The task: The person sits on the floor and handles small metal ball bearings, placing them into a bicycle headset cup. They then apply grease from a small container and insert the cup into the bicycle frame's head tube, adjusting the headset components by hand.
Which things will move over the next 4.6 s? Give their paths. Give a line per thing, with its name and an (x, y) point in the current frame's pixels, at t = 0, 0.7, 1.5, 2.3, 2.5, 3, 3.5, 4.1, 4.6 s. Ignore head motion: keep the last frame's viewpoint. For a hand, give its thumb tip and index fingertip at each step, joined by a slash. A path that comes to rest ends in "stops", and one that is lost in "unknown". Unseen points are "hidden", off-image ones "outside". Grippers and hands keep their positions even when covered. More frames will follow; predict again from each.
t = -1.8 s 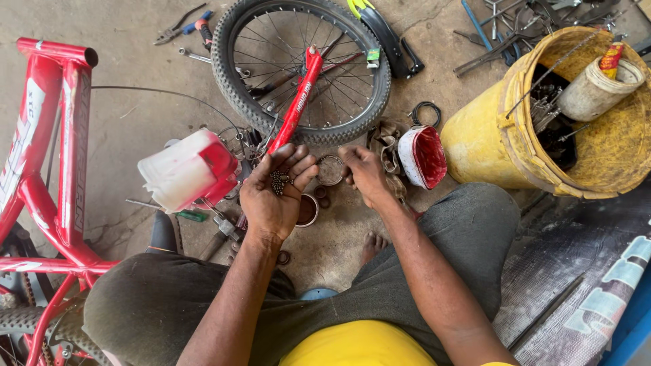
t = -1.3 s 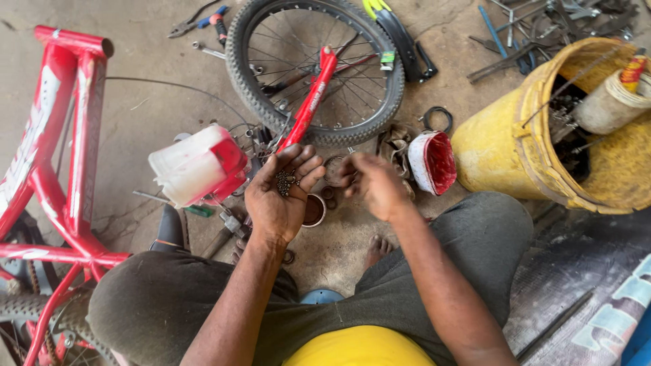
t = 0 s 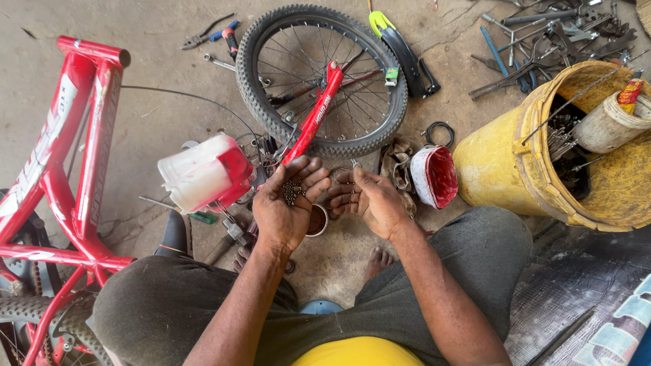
bunch of small steel ball bearings: (292, 192) (293, 205) (297, 204) (293, 195) (291, 198) (293, 202) (280, 194) (278, 189) (278, 188)
left hand: (277, 168)/(304, 161) (280, 183)/(303, 177) (284, 182)/(304, 173) (278, 174)/(299, 169) (279, 176)/(302, 169) (280, 179)/(305, 173) (265, 173)/(290, 167) (260, 165)/(286, 158) (261, 163)/(288, 155)
right hand: (358, 172)/(339, 180) (347, 187)/(340, 182) (369, 172)/(365, 193) (349, 175)/(342, 182) (337, 186)/(327, 187) (329, 200)/(327, 205) (346, 172)/(325, 191) (347, 174)/(321, 190) (320, 208)/(310, 207)

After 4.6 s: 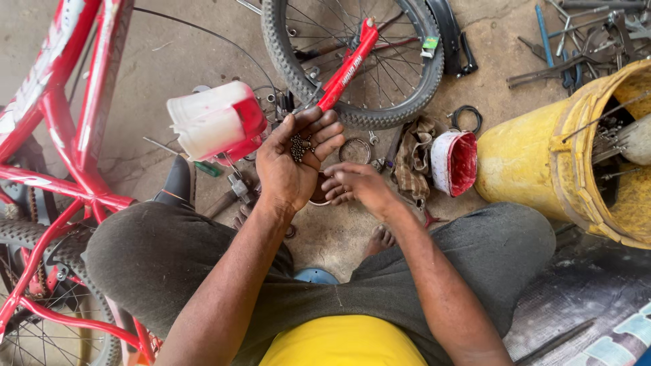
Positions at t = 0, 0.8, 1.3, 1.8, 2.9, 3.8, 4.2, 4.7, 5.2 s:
bunch of small steel ball bearings: (299, 147) (300, 151) (298, 153) (300, 155) (309, 157) (305, 153) (301, 148) (307, 145) (316, 142)
round dirty grease tub lid: (355, 154) (355, 154) (355, 154) (355, 154) (355, 154) (355, 154) (355, 154) (355, 154) (370, 151)
left hand: (285, 117)/(315, 113) (286, 122)/(317, 117) (285, 125)/(315, 119) (285, 125)/(316, 120) (290, 126)/(324, 124) (290, 127)/(319, 125) (285, 121)/(316, 119) (290, 116)/(321, 113) (299, 112)/(332, 110)
right hand: (336, 176)/(325, 175) (340, 188)/(328, 177) (343, 184)/(327, 173) (338, 187)/(324, 175) (307, 233)/(304, 238) (377, 157)/(369, 153) (387, 162)/(381, 152) (372, 156)/(379, 151) (380, 157)/(384, 147)

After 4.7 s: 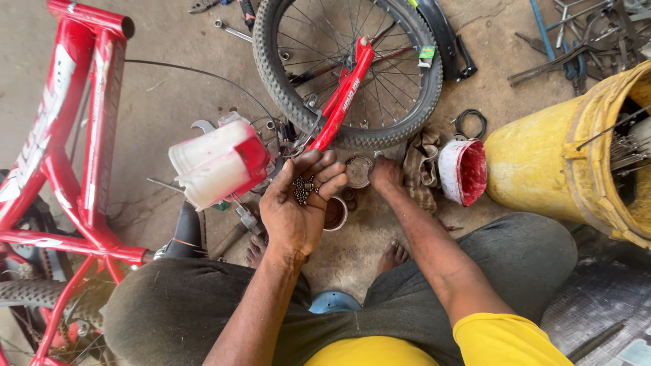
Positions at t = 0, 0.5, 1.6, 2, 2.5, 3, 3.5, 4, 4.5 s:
bunch of small steel ball bearings: (303, 189) (312, 186) (314, 193) (321, 212) hidden hidden hidden hidden hidden
round dirty grease tub lid: (358, 171) (368, 170) (365, 175) (364, 174) (368, 172) (370, 173) (380, 175) (375, 190) (340, 228)
left hand: (282, 161)/(315, 153) (292, 158)/(326, 152) (304, 166)/(327, 175) (318, 184)/(328, 202) (328, 186)/(325, 199) (346, 196)/(331, 210) (348, 200)/(339, 203) (324, 179)/(331, 184) (295, 173)/(319, 164)
right hand: (371, 167)/(378, 161) (379, 168)/(382, 158) (378, 173)/(381, 162) (378, 171)/(380, 161) (378, 171)/(381, 160) (381, 170)/(383, 161) (393, 168)/(393, 159) (393, 179)/(386, 168) (342, 218)/(347, 193)

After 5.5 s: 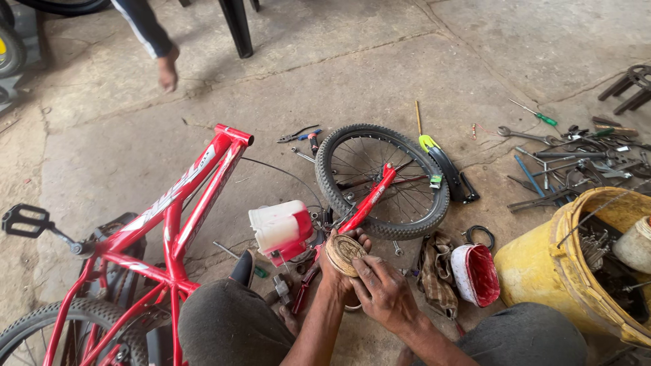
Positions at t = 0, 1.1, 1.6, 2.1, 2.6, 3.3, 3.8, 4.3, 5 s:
round dirty grease tub lid: (346, 254) (334, 255) (331, 270) (344, 272) (361, 263) (365, 258) (364, 254) (370, 251) (376, 250)
left hand: (329, 230)/(352, 232) (322, 231)/(348, 233) (314, 247)/(331, 241) (326, 248)/(343, 242) (336, 244)/(353, 238) (341, 241)/(357, 235) (346, 240)/(359, 233) (347, 236)/(360, 232) (340, 237)/(355, 232)
right hand: (354, 282)/(356, 258) (350, 281)/(350, 260) (350, 288)/(345, 265) (365, 289)/(361, 268) (379, 282)/(381, 261) (383, 277)/(386, 258) (378, 275)/(385, 258) (383, 272)/(390, 254) (387, 269)/(396, 253)

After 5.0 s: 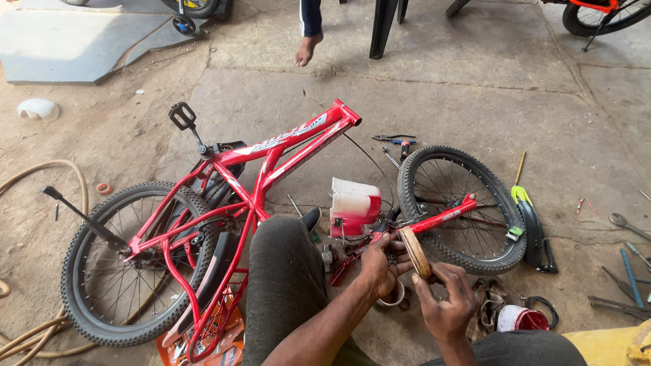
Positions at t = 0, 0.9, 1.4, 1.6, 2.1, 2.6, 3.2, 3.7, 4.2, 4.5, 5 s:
bunch of small steel ball bearings: (392, 258) (391, 257) (389, 256) (390, 255) (388, 256) (380, 255) (377, 246) (393, 257) (394, 263) (396, 262) hidden
round dirty grease tub lid: (415, 253) (414, 249) (416, 247) (414, 247) (414, 247) (429, 243) (381, 282) (378, 298) (375, 314) (374, 323) (374, 323)
left hand: (385, 234)/(400, 237) (384, 233)/(400, 238) (383, 232)/(399, 239) (383, 232)/(398, 237) (382, 233)/(397, 239) (375, 233)/(388, 238) (367, 221)/(383, 230) (385, 235)/(401, 247) (390, 239)/(404, 251) (391, 239)/(406, 250) (425, 260)/(437, 283)
right hand: (417, 276)/(433, 265) (418, 274)/(432, 264) (417, 271)/(432, 261) (417, 272)/(431, 261) (417, 272)/(431, 264) (443, 264)/(442, 258) (381, 291)/(389, 285) (367, 291)/(387, 268) (364, 301)/(377, 281) (371, 300)/(381, 283) (429, 290)/(434, 284)

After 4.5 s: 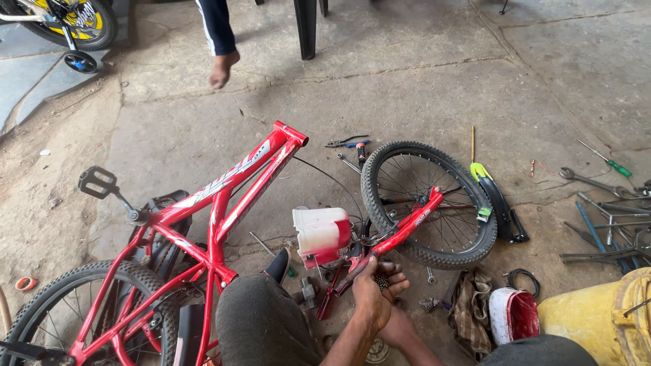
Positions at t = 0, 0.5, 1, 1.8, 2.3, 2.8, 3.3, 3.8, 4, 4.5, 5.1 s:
bunch of small steel ball bearings: (381, 282) hidden hidden (461, 309) (491, 309) (442, 279) (475, 283) (493, 303) (485, 312) (455, 304) (432, 307)
left hand: (370, 258)/(388, 266) (410, 276)/(428, 296) (457, 321)/(449, 319) (376, 243)/(377, 238) (407, 267)/(404, 259) (360, 298)/(348, 301) (375, 316)/(372, 315) (397, 309)/(395, 296) (401, 317)/(402, 303) (405, 324)/(401, 308) (394, 293)/(398, 296)
right hand: (367, 318)/(372, 295) (420, 297)/(424, 289) (426, 294)/(411, 288) (474, 296)/(464, 292) (501, 297)/(492, 289) (450, 265)/(442, 259) (484, 272)/(479, 264) (506, 295)/(501, 282) (497, 302)/(489, 292) (465, 293)/(456, 284) (438, 286)/(432, 282)

